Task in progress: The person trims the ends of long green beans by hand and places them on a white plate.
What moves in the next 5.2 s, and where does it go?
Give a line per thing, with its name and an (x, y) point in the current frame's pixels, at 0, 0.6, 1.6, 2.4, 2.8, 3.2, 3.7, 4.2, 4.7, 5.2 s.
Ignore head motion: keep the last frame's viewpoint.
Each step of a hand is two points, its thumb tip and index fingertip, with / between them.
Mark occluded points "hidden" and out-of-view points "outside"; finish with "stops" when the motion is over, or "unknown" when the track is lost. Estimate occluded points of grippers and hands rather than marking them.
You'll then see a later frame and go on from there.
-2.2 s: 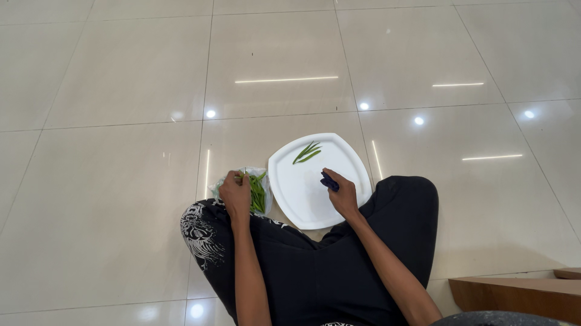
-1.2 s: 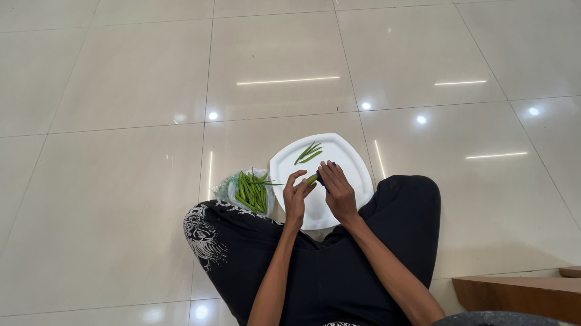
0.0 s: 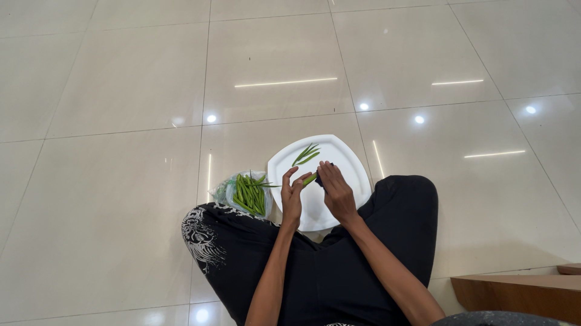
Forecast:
green bean pod: (309, 179) (308, 180) (304, 186) (310, 184) (298, 182) (300, 186) (324, 169) (324, 172) (307, 182) (304, 183)
left hand: (301, 180)/(299, 168) (299, 179)/(300, 168) (311, 183)/(312, 173) (315, 186)/(312, 170) (304, 180)/(305, 178) (304, 181)/(305, 181) (298, 181)/(305, 168) (296, 177)/(305, 167) (294, 178)/(311, 169) (285, 179)/(309, 170)
right hand: (329, 182)/(320, 166) (326, 183)/(316, 169) (321, 184)/(311, 172) (321, 187)/(313, 172) (323, 187)/(309, 176) (324, 185)/(310, 173) (320, 189)/(304, 178) (319, 190)/(304, 179) (324, 185)/(313, 171) (326, 185)/(310, 171)

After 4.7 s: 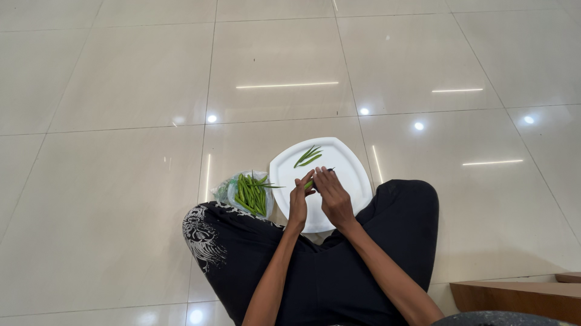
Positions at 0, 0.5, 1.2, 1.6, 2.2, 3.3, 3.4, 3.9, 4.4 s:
green bean pod: (310, 184) (307, 185) (308, 185) (313, 184) (314, 181) (324, 172) (308, 185) (321, 174) (310, 184)
left hand: (297, 179)/(313, 171) (288, 180)/(311, 172) (315, 182)/(315, 172) (316, 183)/(322, 175) (307, 179)/(319, 173) (296, 177)/(312, 171) (295, 177)/(312, 170) (293, 177)/(306, 167) (301, 179)/(311, 168)
right hand: (326, 187)/(316, 173) (328, 188)/(312, 172) (323, 184)/(314, 173) (335, 182)/(326, 167) (329, 182)/(321, 169) (323, 189)/(307, 177) (327, 185)/(314, 171) (319, 194)/(304, 183) (329, 185)/(316, 171)

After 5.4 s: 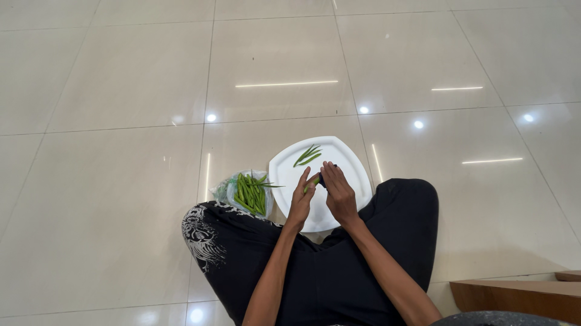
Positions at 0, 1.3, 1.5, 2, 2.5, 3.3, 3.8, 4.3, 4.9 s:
green bean pod: (312, 183) (323, 169) (315, 180) (325, 171) (308, 184) (312, 182) (308, 183) (322, 171) (322, 171)
left hand: (314, 183)/(309, 167) (308, 181)/(315, 173) (310, 181)/(316, 171) (299, 179)/(314, 171) (305, 180)/(309, 171) (301, 179)/(313, 172) stops
right hand: (332, 183)/(322, 167) (322, 189)/(310, 177) (331, 184)/(319, 168) (319, 192)/(306, 180) (327, 185)/(314, 171) (333, 184)/(322, 168) (325, 186)/(313, 172) (321, 190)/(305, 177) (323, 189)/(308, 177)

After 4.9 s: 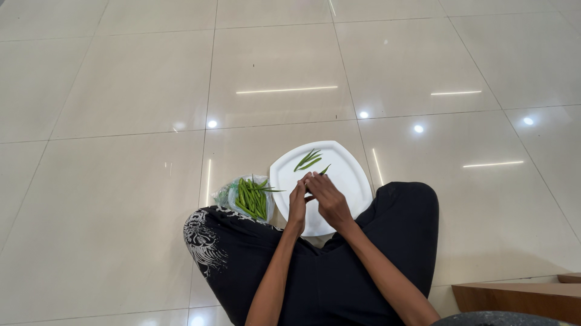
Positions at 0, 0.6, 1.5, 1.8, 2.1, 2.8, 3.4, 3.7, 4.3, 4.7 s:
green bean pod: (323, 172) (324, 173) (315, 184) (313, 184) (328, 176) (309, 184) (309, 184) (310, 187) (311, 186) (311, 182)
right hand: (324, 191)/(308, 178) (325, 190)/(311, 178) (325, 191)/(314, 177) (329, 189)/(317, 174) (326, 195)/(308, 181) (330, 190)/(317, 174) (327, 190)/(316, 174) (329, 192)/(315, 177) (328, 191)/(315, 177) (332, 185)/(322, 170)

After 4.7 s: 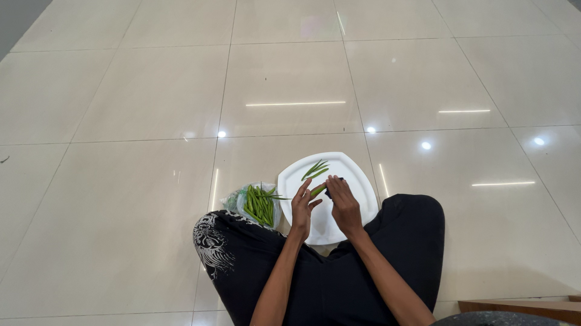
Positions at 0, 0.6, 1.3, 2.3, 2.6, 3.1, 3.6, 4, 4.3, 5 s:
green bean pod: (317, 190) (315, 192) (318, 190) (316, 192) (316, 192) (316, 194) (320, 192) (332, 184) (317, 193) (313, 193)
left hand: (307, 189)/(311, 178) (308, 190)/(314, 178) (313, 190)/(315, 179) (314, 194)/(313, 182) (312, 192)/(311, 181) (306, 189)/(313, 182) (316, 193)/(313, 181) (304, 189)/(312, 179) (319, 194)/(313, 180) (315, 191)/(317, 181)
right hand: (338, 194)/(328, 179) (332, 198)/(319, 184) (334, 196)/(323, 182) (329, 199)/(319, 187) (334, 197)/(322, 183) (333, 198)/(322, 185) (337, 195)/(327, 180) (329, 201)/(314, 191) (336, 195)/(327, 180) (331, 198)/(319, 185)

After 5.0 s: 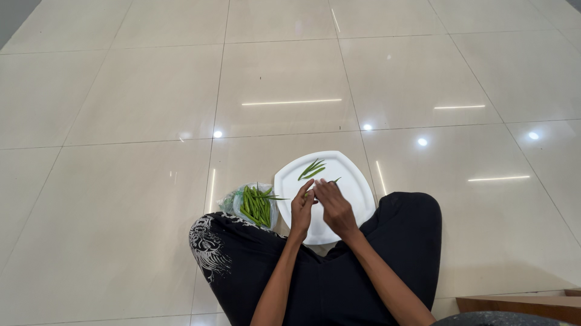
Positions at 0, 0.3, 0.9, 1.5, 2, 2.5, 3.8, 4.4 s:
left hand: (312, 191)/(314, 180) (317, 192)/(316, 193) (314, 191)/(317, 185) (316, 192)/(320, 185) (311, 190)/(315, 183) stops
right hand: (328, 198)/(316, 185) (341, 193)/(332, 176) (330, 196)/(320, 184) (325, 201)/(314, 188) (333, 195)/(323, 180) (329, 197)/(320, 184) (334, 198)/(319, 181) (335, 193)/(326, 178)

